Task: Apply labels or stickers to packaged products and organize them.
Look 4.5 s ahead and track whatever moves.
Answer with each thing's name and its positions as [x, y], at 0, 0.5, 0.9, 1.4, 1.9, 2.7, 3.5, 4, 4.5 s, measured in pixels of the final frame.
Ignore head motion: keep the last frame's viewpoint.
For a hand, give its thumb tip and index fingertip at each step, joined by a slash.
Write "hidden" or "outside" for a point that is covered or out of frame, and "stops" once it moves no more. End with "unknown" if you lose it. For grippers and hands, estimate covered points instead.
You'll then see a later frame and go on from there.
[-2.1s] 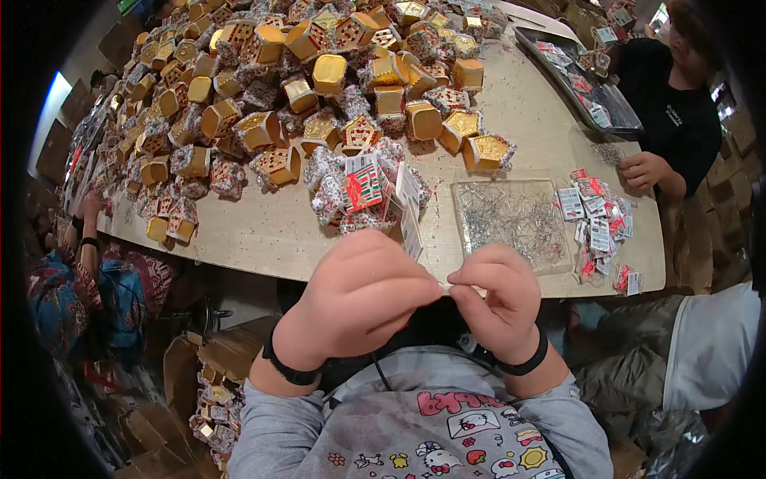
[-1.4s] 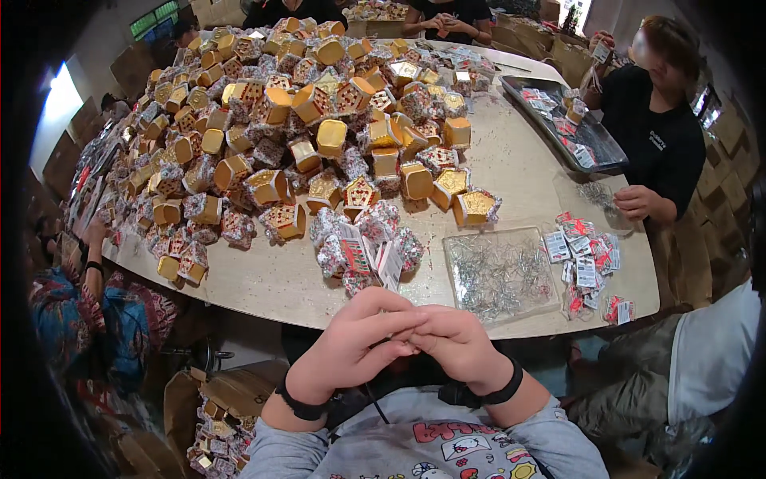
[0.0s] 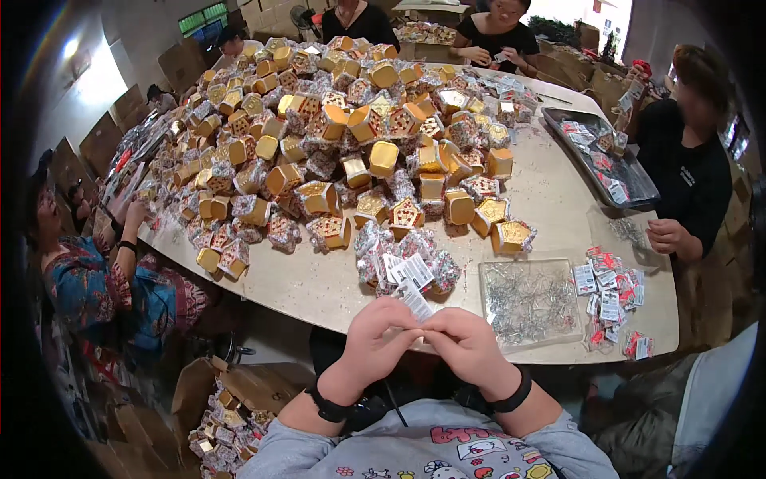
gold glitter house ornament: [329, 232] [329, 232] [334, 231] [337, 273] [357, 304] [354, 307] [352, 322] [346, 276] [354, 306]
barcode hang tag with string: [415, 302] [415, 310] [412, 306] [407, 304] [398, 291] [394, 297] [387, 308] [374, 249] hidden
left hand: [418, 331]/[415, 325] [348, 258]/[346, 242] [334, 249]/[323, 223] [313, 273]/[328, 249] [326, 297]/[362, 283] [322, 300]/[347, 284] [316, 312]/[357, 298] [323, 270]/[282, 242] [378, 253]/[396, 236]
right hand: [426, 335]/[420, 328] [434, 333]/[430, 327] [430, 334]/[426, 330] [421, 326]/[419, 322] [402, 323]/[401, 319] [405, 326]/[403, 316] [385, 350]/[383, 344] [437, 343]/[436, 333] [491, 347]/[490, 343]

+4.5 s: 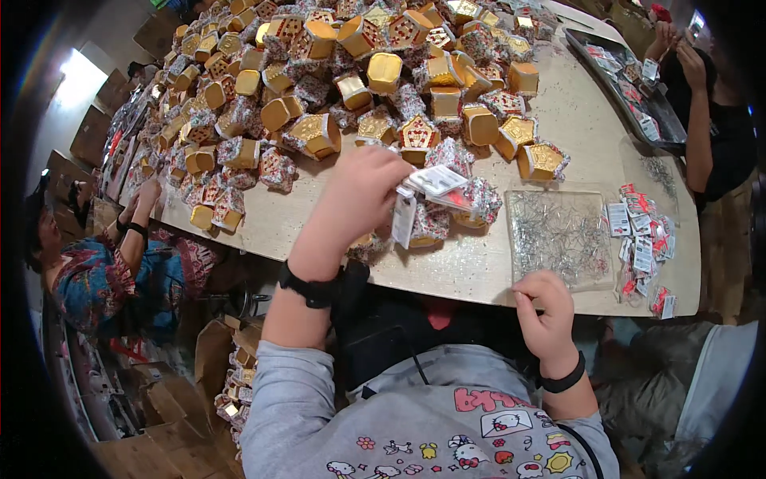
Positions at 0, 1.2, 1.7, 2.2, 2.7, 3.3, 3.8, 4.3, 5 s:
bunch of tagged house ornaments: [437, 198] [296, 421] hidden hidden hidden hidden hidden hidden hidden
small stack of hang tags: hidden hidden hidden [646, 240] [692, 194] [444, 252] [436, 255] [403, 262] [383, 240]
left hand: [387, 184]/[407, 162] [298, 427]/[292, 430] [319, 272]/[314, 251] [398, 275]/[400, 264] [392, 273]/[394, 261] [432, 277]/[446, 249] [423, 263]/[428, 250] [369, 268]/[362, 231] [428, 264]/[440, 244]
right hand: [521, 294]/[520, 289] [532, 233]/[527, 232] [628, 256]/[632, 253] [645, 256]/[655, 238] [687, 208]/[692, 188] [446, 270]/[450, 227] [459, 266]/[461, 251] [488, 270]/[475, 258] [531, 244]/[531, 244]

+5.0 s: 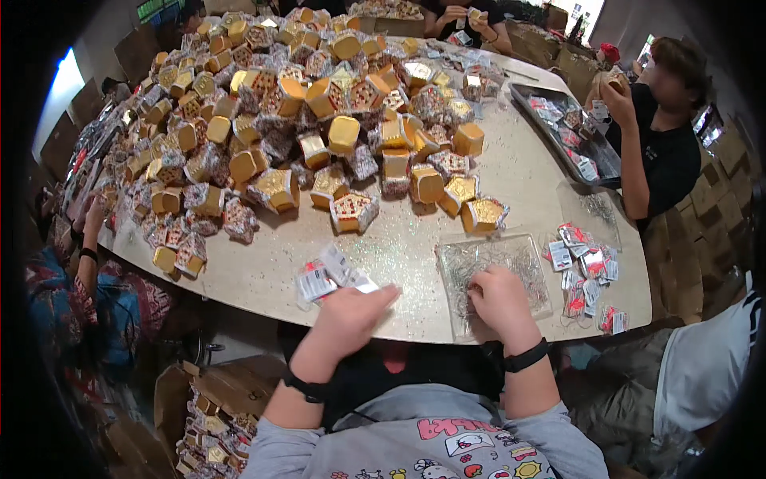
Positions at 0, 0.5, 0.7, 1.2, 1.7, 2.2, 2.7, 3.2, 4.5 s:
barcode hang tag with string: [356, 280] [376, 287] [375, 285] [381, 288] [381, 289] [375, 302] [369, 297] [380, 300] [378, 310]
left hand: [382, 310]/[394, 292] [394, 309]/[409, 293] [395, 307]/[407, 292] [398, 312]/[410, 299] [396, 314]/[409, 302] [384, 331]/[387, 307] [374, 321]/[380, 309] [389, 330]/[392, 318] [368, 338]/[369, 329]
right hand: [477, 287]/[477, 287] [495, 277]/[497, 279] [507, 273]/[509, 273] [508, 289]/[513, 290] [520, 292]/[520, 289] [402, 309]/[397, 310] [389, 313]/[385, 313] [394, 313]/[394, 308] [379, 332]/[375, 327]

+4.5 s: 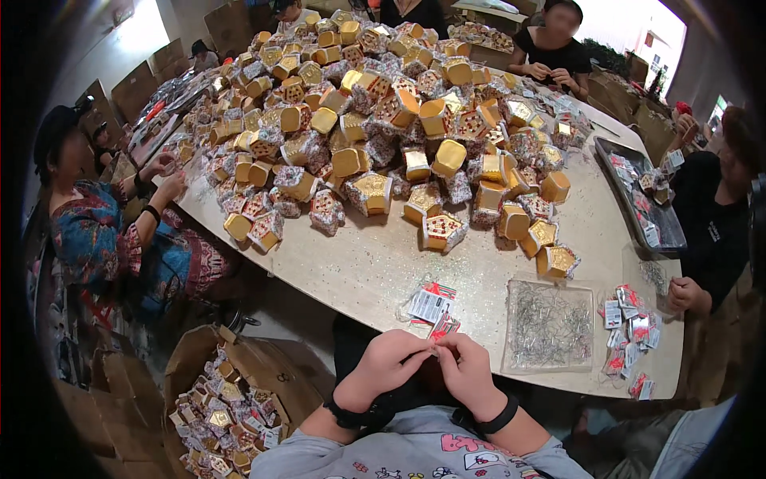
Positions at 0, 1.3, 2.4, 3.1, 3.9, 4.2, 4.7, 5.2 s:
gold glitter house ornament: [443, 231] [443, 231] [439, 234] [432, 255] [441, 291] stops
barcode hang tag with string: [444, 328] [440, 318] [477, 333] [483, 320] [484, 317] [487, 322] hidden hidden
left hand: [427, 352]/[431, 343] [437, 360]/[436, 353] [443, 244]/[441, 210] [430, 270]/[438, 232] [430, 310]/[444, 272] [434, 311]/[444, 272] stops
right hand: [439, 349]/[436, 343] [434, 362]/[424, 357] [478, 325]/[470, 322] [478, 322]/[476, 318] stops

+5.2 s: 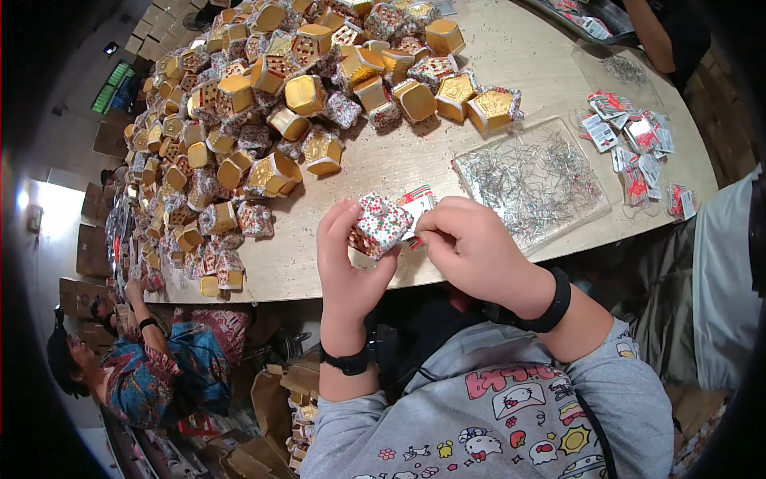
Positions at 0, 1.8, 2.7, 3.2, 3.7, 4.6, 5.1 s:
gold glitter house ornament: [378, 226] [377, 237] [383, 251] [332, 181] [337, 198] stops
barcode hang tag with string: hidden hidden [436, 283] [368, 218] stops
left hand: [391, 249]/[356, 206] [384, 257]/[360, 217] [384, 270]/[359, 230] [353, 220]/[331, 190] [407, 226]/[400, 201] [366, 238]/[370, 224] [388, 251]/[393, 236]
right hand: [428, 235]/[423, 231] [422, 238]/[419, 230] [421, 265]/[429, 258] [467, 244]/[469, 246] [528, 202]/[531, 194] [487, 199]/[484, 197] [482, 204]/[485, 201]

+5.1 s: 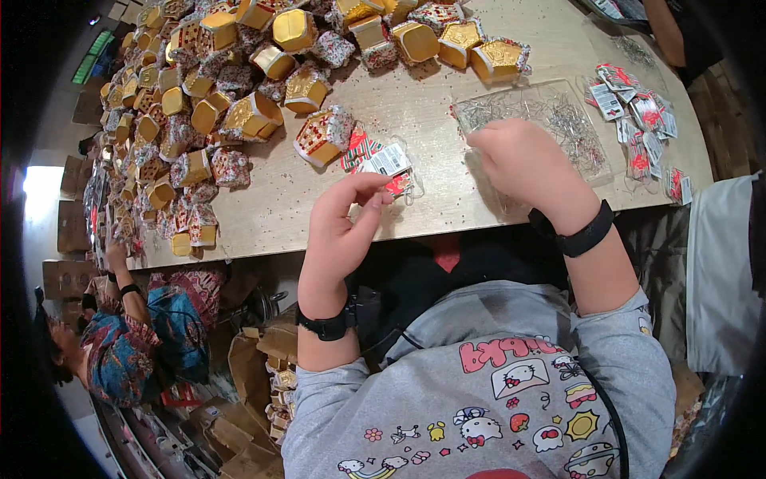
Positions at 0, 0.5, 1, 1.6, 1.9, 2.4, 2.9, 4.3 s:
barcode hang tag with string: [375, 180] [373, 181] [375, 176] [396, 200] [390, 207] [388, 198] [383, 199] [393, 195]
left hand: [378, 198]/[384, 181] [381, 208]/[389, 189] [387, 203]/[399, 182] [394, 211]/[388, 176] [381, 213]/[373, 170] [389, 229]/[386, 219] [396, 230]/[389, 226] [329, 170]/[326, 164]
right hand: [483, 154]/[486, 152] [483, 171]/[481, 154] [485, 153]/[481, 149] [415, 199]/[409, 195] [418, 205]/[415, 199] [406, 215]/[398, 215] [404, 213]/[388, 214] [407, 198]/[398, 201]

